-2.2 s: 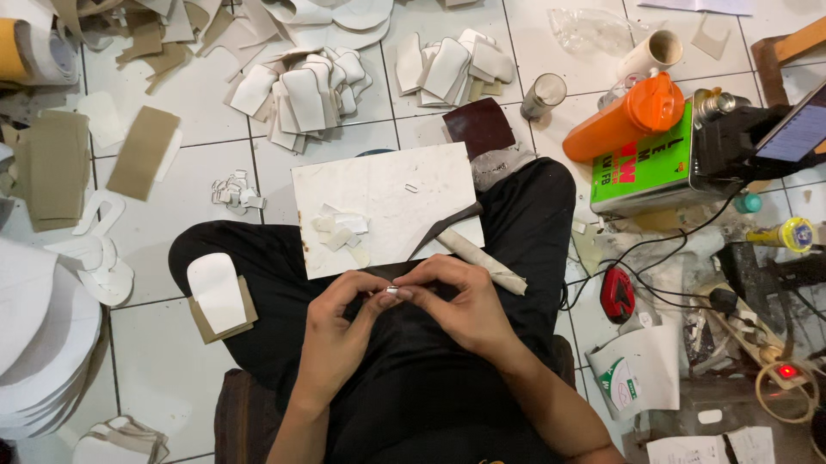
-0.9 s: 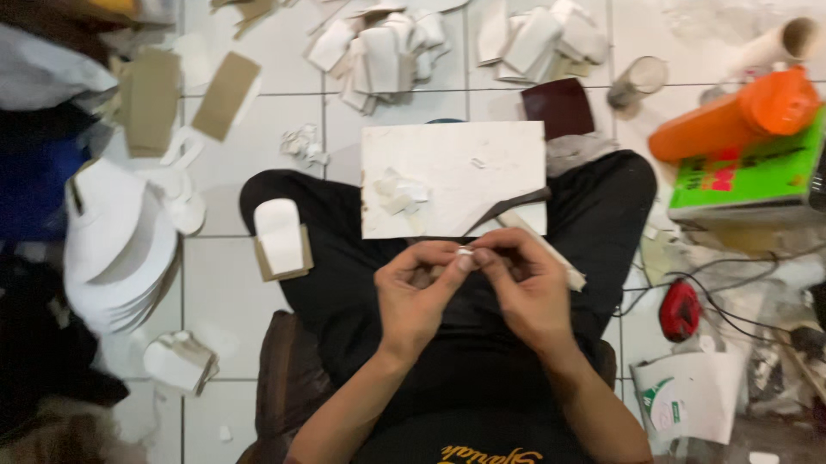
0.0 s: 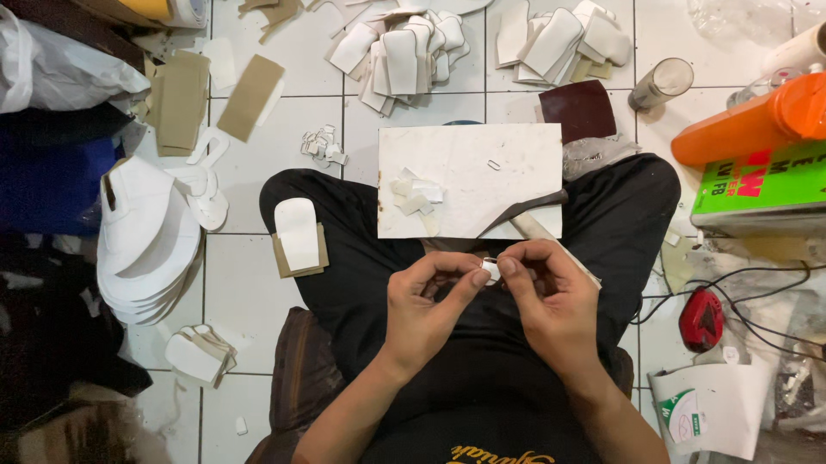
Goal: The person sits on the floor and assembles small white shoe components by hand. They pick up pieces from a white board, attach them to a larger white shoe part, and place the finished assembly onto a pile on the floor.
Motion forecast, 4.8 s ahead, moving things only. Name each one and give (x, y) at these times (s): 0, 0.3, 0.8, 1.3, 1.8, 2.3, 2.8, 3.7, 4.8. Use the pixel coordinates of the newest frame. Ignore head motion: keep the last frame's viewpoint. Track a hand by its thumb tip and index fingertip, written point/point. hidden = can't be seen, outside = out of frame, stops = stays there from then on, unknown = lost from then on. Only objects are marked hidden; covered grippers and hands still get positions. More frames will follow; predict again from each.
small white folded tab with metal loop: (490, 269) (492, 273) (492, 269) (492, 283) (481, 280) (480, 286) (479, 266) (496, 272) (497, 295)
left hand: (487, 275)/(479, 268) (491, 277)/(489, 264) (493, 283)/(487, 267) (489, 282)/(485, 281) (482, 288)/(490, 269) (474, 296)/(469, 286) (468, 281)/(468, 275) (484, 288)/(478, 267) (485, 304)/(475, 284)
right hand: (505, 259)/(503, 260) (505, 260)/(506, 262) (494, 272)/(501, 254) (500, 284)/(506, 269) (487, 282)/(499, 273) (489, 280)/(503, 268) (477, 283)/(486, 276) (488, 283)/(502, 278) (497, 309)/(507, 308)

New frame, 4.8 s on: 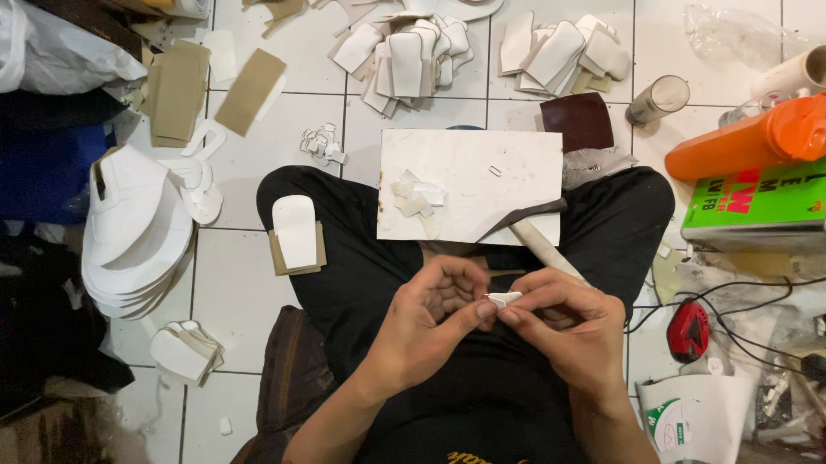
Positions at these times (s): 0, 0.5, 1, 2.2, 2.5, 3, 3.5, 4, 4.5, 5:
small white folded tab with metal loop: (503, 299) (504, 301) (504, 299) (499, 277) (493, 276) (498, 267) (488, 279) (495, 265) (490, 294) (491, 279)
left hand: (492, 307)/(482, 287) (494, 305)/(495, 300) (492, 299)/(493, 298) (501, 291)/(496, 278) (493, 281)/(491, 276) (495, 275)/(490, 271) (484, 281)/(487, 282) (491, 268)/(488, 263) (491, 287)/(496, 296) (503, 298)/(496, 268)
right hand: (502, 313)/(512, 312) (507, 317)/(519, 312) (509, 316)/(522, 310) (514, 272)/(507, 274) (509, 273)/(505, 274) (504, 269)/(503, 269) (495, 276)/(496, 279) (500, 273)/(512, 241) (496, 301)/(498, 267) (497, 276)/(503, 278)

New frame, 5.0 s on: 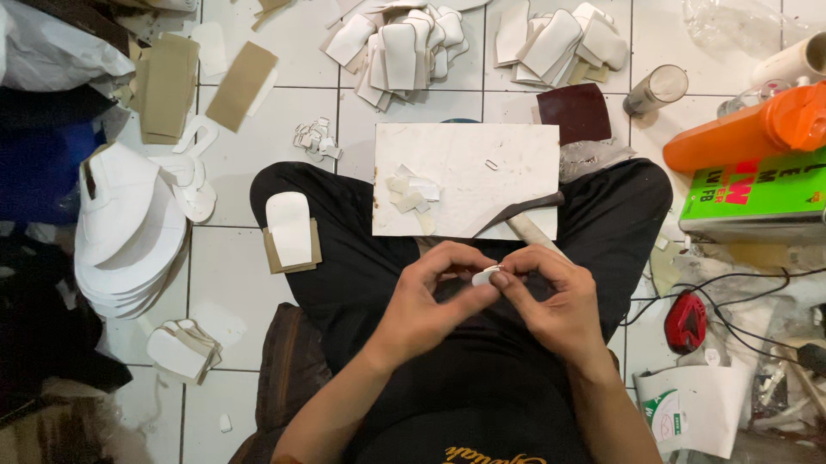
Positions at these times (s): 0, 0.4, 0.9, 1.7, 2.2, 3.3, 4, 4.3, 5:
small white folded tab with metal loop: (485, 276) (482, 277) (478, 266) (490, 255) (497, 263) (477, 290) (476, 277) (471, 291) hidden
left hand: (497, 295)/(491, 265) (487, 277)/(488, 272) (489, 267)/(487, 266) (486, 252)/(489, 250) (490, 262)/(490, 255) (479, 294)/(473, 290) (467, 267)/(473, 291) (466, 289)/(456, 299) (447, 202)/(444, 202)
right hand: (492, 273)/(498, 275) (488, 285)/(497, 284) (493, 270)/(497, 260) (482, 272)/(503, 223) (496, 272)/(520, 242) (480, 297)/(496, 268) (484, 285)/(485, 279) (480, 325)/(482, 322) (511, 254)/(533, 220)

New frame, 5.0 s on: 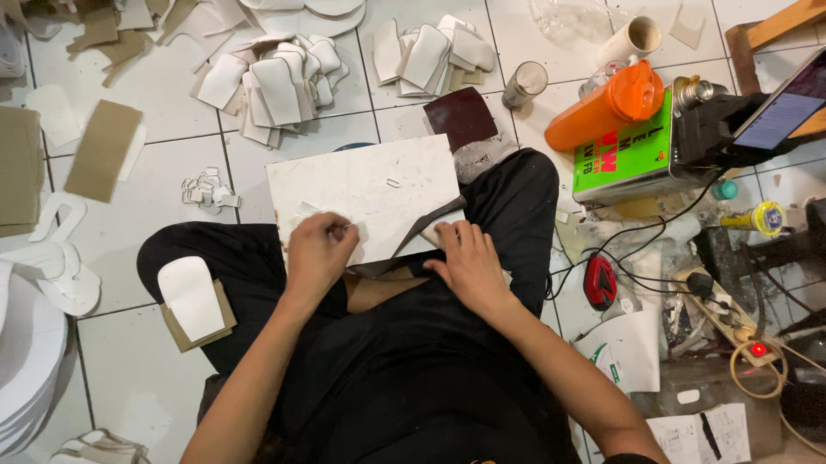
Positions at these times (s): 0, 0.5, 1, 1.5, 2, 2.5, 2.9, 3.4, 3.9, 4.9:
small white folded tab with metal loop: hidden hidden (387, 223) (387, 222) (377, 225) (375, 224) (372, 223) (374, 224) (374, 221) (340, 250)
hammer with pale wrapped handle: (439, 235) (446, 239) (424, 236) (415, 227) (409, 230) (411, 228) (401, 239) (406, 231) (403, 224) (427, 243)
left hand: (353, 231)/(350, 230) (386, 221)/(379, 223) (386, 220)/(359, 205) (381, 220)/(362, 219) (370, 227)/(371, 225) (371, 225)/(373, 229) (370, 226)/(373, 227) (373, 227)/(374, 231) (372, 228)/(373, 229) (335, 258)/(335, 254)
right hand: (429, 265)/(440, 228) (436, 244)/(443, 224) (415, 239)/(419, 223) (420, 226)/(412, 236) (410, 234)/(402, 241) (408, 230)/(412, 253) (395, 236)/(399, 261) (400, 235)/(407, 254) (401, 226)/(408, 248) (418, 254)/(432, 233)

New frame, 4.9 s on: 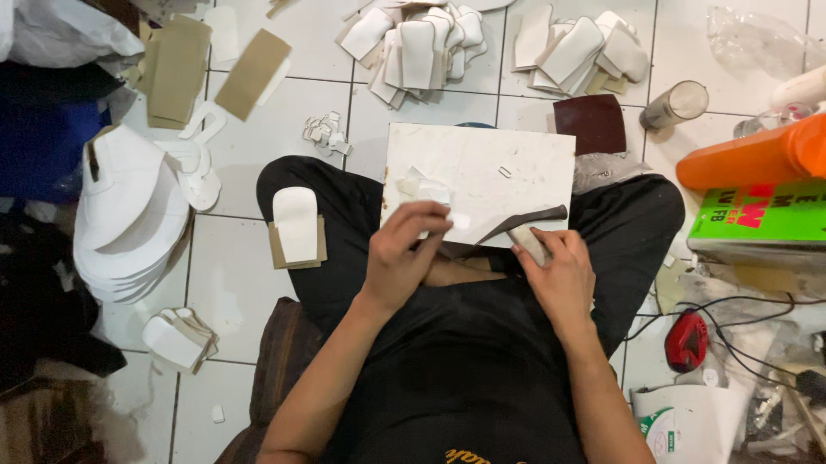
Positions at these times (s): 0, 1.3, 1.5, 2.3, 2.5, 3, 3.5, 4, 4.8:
small white folded tab with metal loop: (457, 222) (509, 321) (514, 318) (506, 307) (507, 314) (513, 316) (504, 314) (502, 305) hidden
left hand: (448, 228)/(453, 224) (488, 314)/(501, 313) (486, 310)/(493, 307) (490, 325)/(486, 289) (488, 316)/(490, 312) (486, 317)/(495, 313) (480, 317)/(493, 318) (484, 322)/(484, 297) (378, 198)/(391, 194)
right hand: (516, 249)/(536, 232) (509, 312)/(513, 321) (500, 319)/(513, 310) (507, 315)/(523, 279) (504, 323)/(504, 306) (509, 311)/(510, 309) (503, 321)/(540, 295) (508, 307)/(520, 289) (459, 281)/(453, 251)

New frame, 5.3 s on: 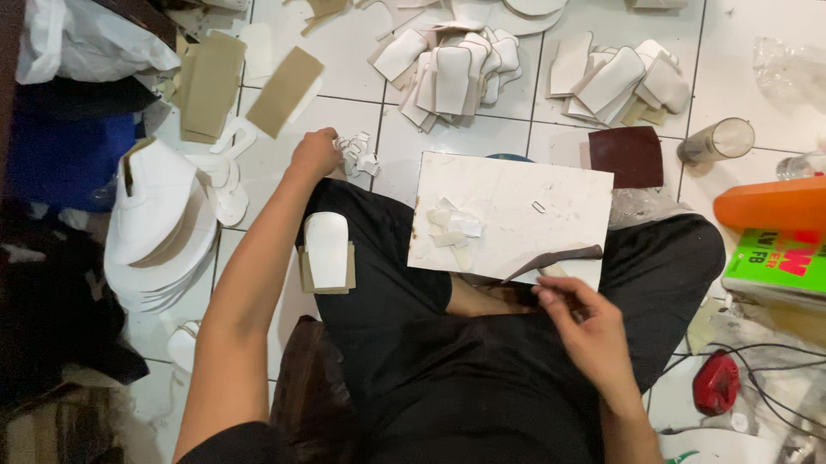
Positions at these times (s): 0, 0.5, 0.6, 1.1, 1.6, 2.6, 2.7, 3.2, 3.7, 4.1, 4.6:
small metal loop: (538, 206) (537, 205) (537, 207) (538, 254) (543, 308) (540, 344) (540, 349) (548, 355) (547, 349) (541, 341) (537, 331)
small flat white strip: hidden hidden hidden (453, 262) (513, 317) (523, 344) (521, 352) (535, 354) (527, 349) (529, 343) (528, 331)
left hand: (334, 154)/(336, 139) (444, 247)/(447, 226) (444, 243)/(447, 228) (461, 259)/(447, 252) (513, 324)/(510, 303) (538, 352)/(537, 341) (537, 357)/(535, 347) (547, 373)/(567, 358) (549, 367)/(565, 348) (547, 364)/(547, 328) (540, 349)/(538, 319)
right hand: (544, 295)/(538, 282) (537, 208)/(544, 204) (540, 209)/(546, 208) (541, 262)/(544, 248) (547, 323)/(556, 304) (536, 356)/(546, 339) (535, 360)/(545, 344) (535, 349)/(543, 331) (542, 339)/(538, 330) (544, 341)/(547, 324) (545, 328)/(550, 321)

